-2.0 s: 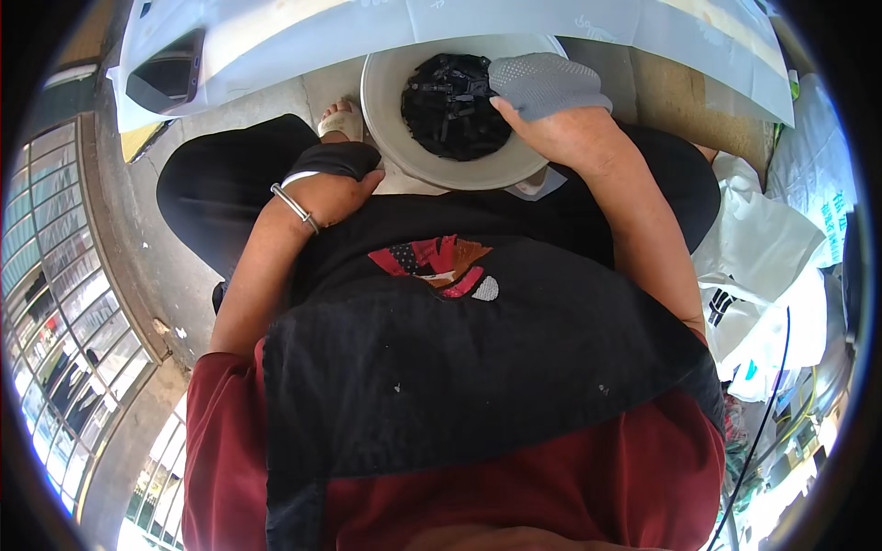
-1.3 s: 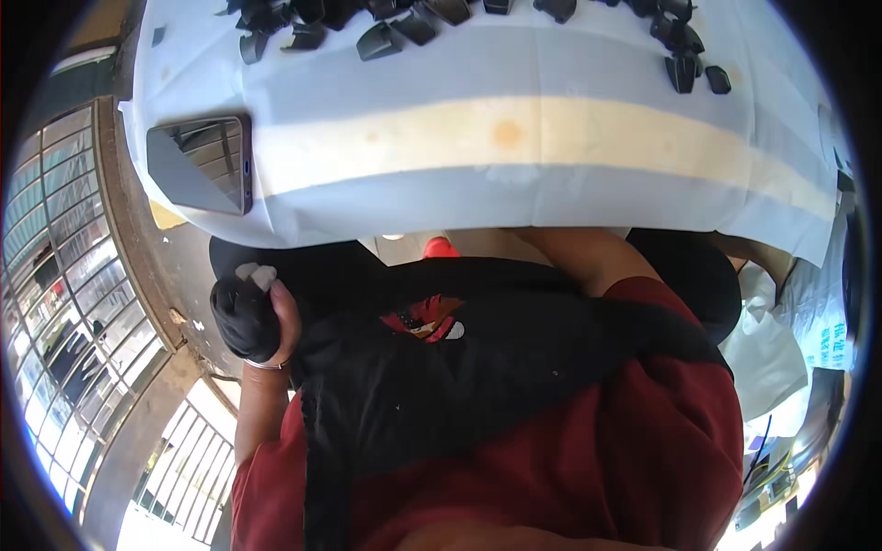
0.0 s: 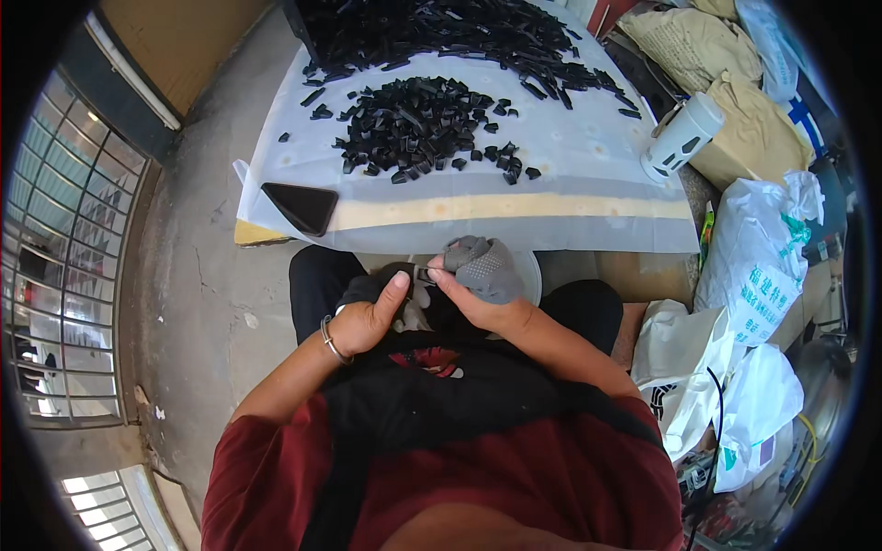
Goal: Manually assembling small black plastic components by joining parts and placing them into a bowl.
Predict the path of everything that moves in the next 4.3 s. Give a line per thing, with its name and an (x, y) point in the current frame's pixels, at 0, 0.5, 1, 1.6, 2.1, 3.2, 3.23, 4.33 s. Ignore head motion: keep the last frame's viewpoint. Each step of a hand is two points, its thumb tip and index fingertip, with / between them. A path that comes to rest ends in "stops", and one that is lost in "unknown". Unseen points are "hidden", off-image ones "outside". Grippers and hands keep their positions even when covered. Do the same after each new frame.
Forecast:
long black plastic clip: (426, 275) hidden hidden hidden hidden (462, 233) (472, 237) hidden
left hand: (404, 274)/(422, 284) (417, 194)/(427, 218) (417, 182)/(431, 185) (427, 185)/(432, 201) (437, 179)/(446, 202) (456, 204)/(445, 215) (452, 199)/(440, 204) (438, 182)/(431, 171)
right hand: (433, 274)/(437, 270) (464, 156)/(469, 140) (457, 124)/(459, 120) (457, 120)/(460, 115) (483, 179)/(481, 164) (477, 219)/(485, 214) (479, 208)/(486, 204) (506, 194)/(506, 182)

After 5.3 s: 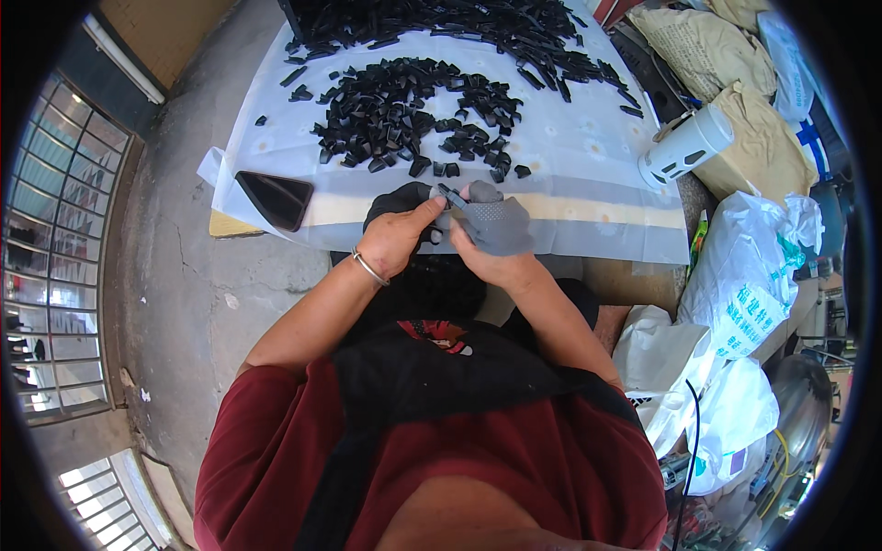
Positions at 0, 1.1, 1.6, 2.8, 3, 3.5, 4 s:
long black plastic clip: (453, 198) (458, 206) (458, 221) hidden hidden hidden hidden
left hand: (439, 202)/(442, 208) (437, 196)/(451, 216) (439, 195)/(436, 210) (449, 215)/(430, 207) (454, 188)/(441, 167) (430, 162)/(432, 155) (403, 117)/(414, 106)
right hand: (460, 214)/(466, 197) (459, 215)/(464, 202) (465, 233)/(477, 223) (517, 189)/(525, 182) (487, 166)/(489, 157) (475, 101)/(484, 100) (486, 117)/(491, 113)

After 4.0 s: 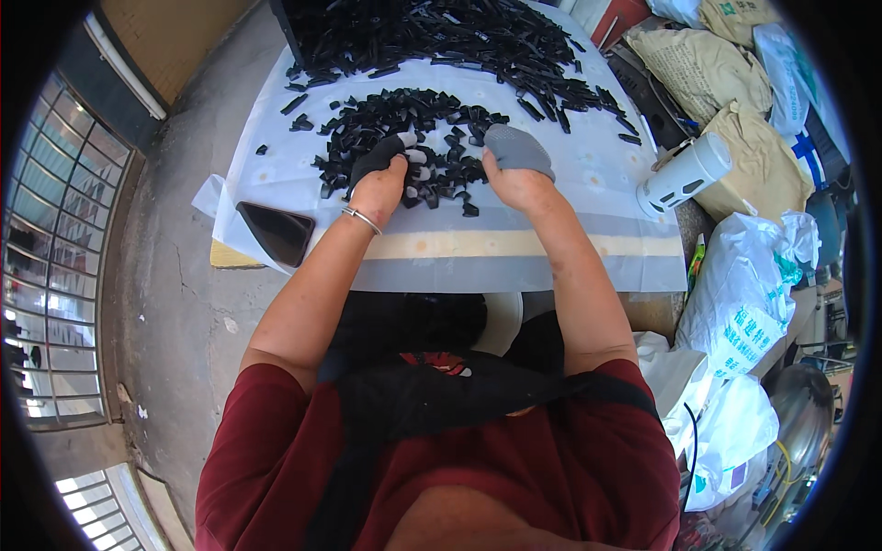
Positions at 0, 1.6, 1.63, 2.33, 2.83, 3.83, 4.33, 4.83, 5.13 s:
bunch of long black plastic clips: hidden (570, 96) (570, 96) (570, 96) (555, 104) (530, 142) (552, 189) (538, 181) (552, 188)
left hand: (403, 152)/(413, 139) (445, 167)/(445, 190) (448, 169)/(448, 191) (433, 239)/(423, 233) (424, 287)/(411, 276) (428, 267)/(420, 259) (422, 265)/(415, 256) (424, 249)/(423, 233) (435, 238)/(432, 222)
right hand: (484, 151)/(489, 147) (466, 214)/(476, 202) (466, 215)/(476, 204) (598, 141)/(605, 137) (591, 78)/(600, 82) (525, 108)/(531, 95) (569, 85)/(575, 81) (506, 128)/(510, 125) (496, 138)/(499, 136)

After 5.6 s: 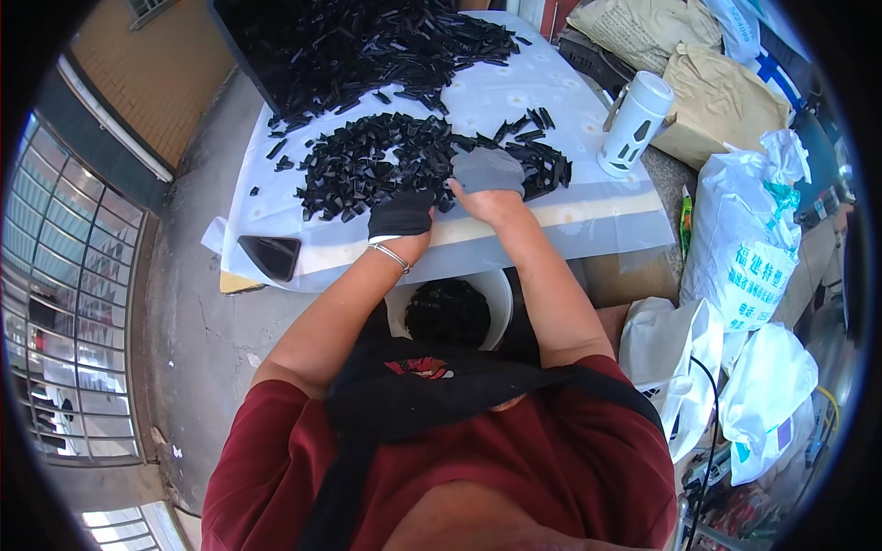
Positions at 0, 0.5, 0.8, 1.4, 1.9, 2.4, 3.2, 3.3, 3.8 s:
long black plastic clip: hidden hidden hidden (442, 217) (421, 285) (429, 266) (418, 271) (419, 274) (423, 279)
left hand: (430, 208)/(428, 198) (431, 218)/(427, 206) (432, 214)/(427, 205) (399, 213)/(404, 212) (416, 286)/(424, 248) (417, 283)/(420, 260) (402, 248)/(407, 264) (408, 253)/(411, 261) (265, 253)/(257, 260)
right hand: (459, 180)/(463, 165) (453, 161)/(459, 150) (478, 154)/(485, 142) (442, 230)/(442, 211) (430, 289)/(415, 264) (416, 282)/(424, 258) (428, 282)/(428, 264) (423, 286)/(425, 272) (430, 287)/(442, 277)

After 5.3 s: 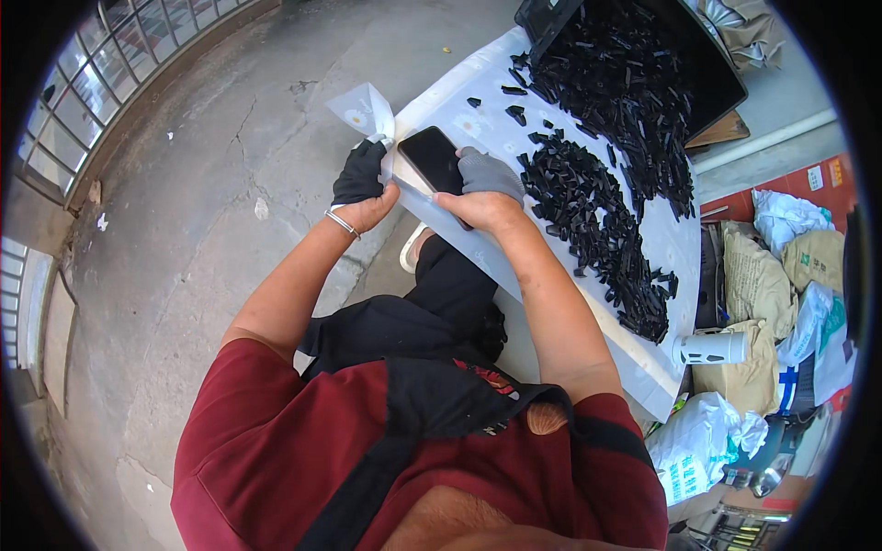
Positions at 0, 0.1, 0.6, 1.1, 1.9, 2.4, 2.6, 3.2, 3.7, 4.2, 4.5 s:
black smartphone: (436, 163) (437, 163) (453, 176) stops
small black plastic cap: hidden hidden hidden hidden hidden hidden hidden (569, 300) (586, 291) (583, 286) (581, 294)
left hand: (392, 180)/(385, 141) (392, 180)/(387, 142) (363, 205)/(352, 173) (494, 321)/(510, 302) (560, 265)/(565, 254) (574, 279)/(564, 271) (581, 286)/(580, 282) (565, 301)/(567, 290) (583, 290)/(586, 290) (585, 286)/(583, 283) (584, 294)/(582, 291)
right hand: (442, 195)/(465, 153) (441, 196)/(465, 154) (530, 221)/(540, 201) (625, 321)/(633, 315) (610, 307)/(618, 300) (624, 317)/(632, 309) (609, 324)/(618, 316) (599, 331)/(603, 322) (601, 322)/(610, 308) (600, 319)/(607, 305) (601, 323)/(616, 306)

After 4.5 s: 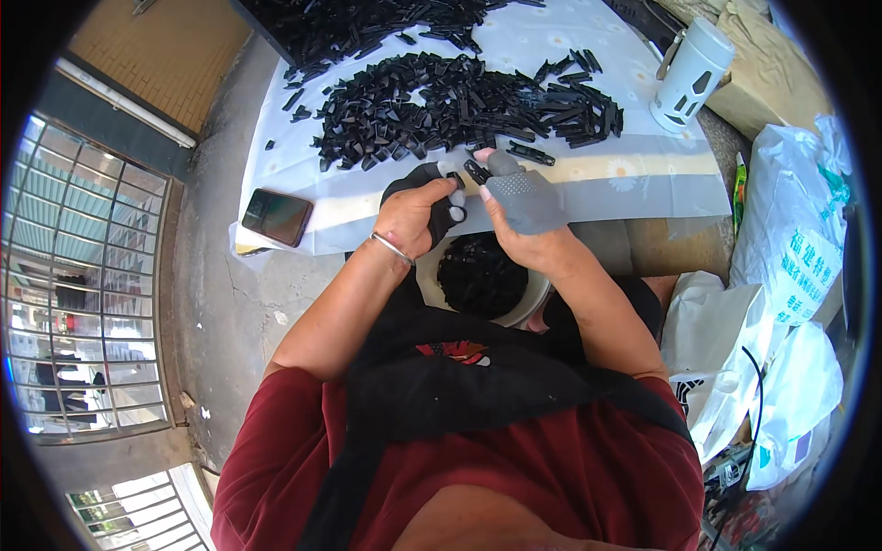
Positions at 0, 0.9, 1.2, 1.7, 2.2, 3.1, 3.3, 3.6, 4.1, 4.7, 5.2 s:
long black plastic clip: (478, 172) (471, 201) hidden hidden hidden hidden hidden hidden hidden hidden hidden
long black plastic clip: (531, 153) (531, 153) (531, 153) (513, 150) (504, 170) (466, 199) (466, 205) hidden hidden hidden hidden
small black plastic cap: hidden hidden hidden hidden (471, 180) (453, 192) (457, 200) hidden hidden hidden hidden
left hand: (452, 179)/(458, 175) (438, 177)/(455, 201) (456, 192)/(458, 209) (475, 151)/(468, 138) (465, 176)/(456, 143) (437, 176)/(452, 197) (450, 181)/(452, 201) (448, 196)/(445, 215) (446, 144)/(451, 130) (454, 177)/(470, 146) (435, 178)/(459, 191)
right hand: (485, 189)/(485, 157) (483, 216)/(495, 204) (466, 230)/(473, 214) (516, 159)/(533, 160) (499, 190)/(499, 169) (478, 213)/(490, 205) (478, 217)/(491, 206) (455, 234)/(461, 220) (491, 134)/(501, 128) (477, 191)/(468, 163) (454, 212)/(462, 196)

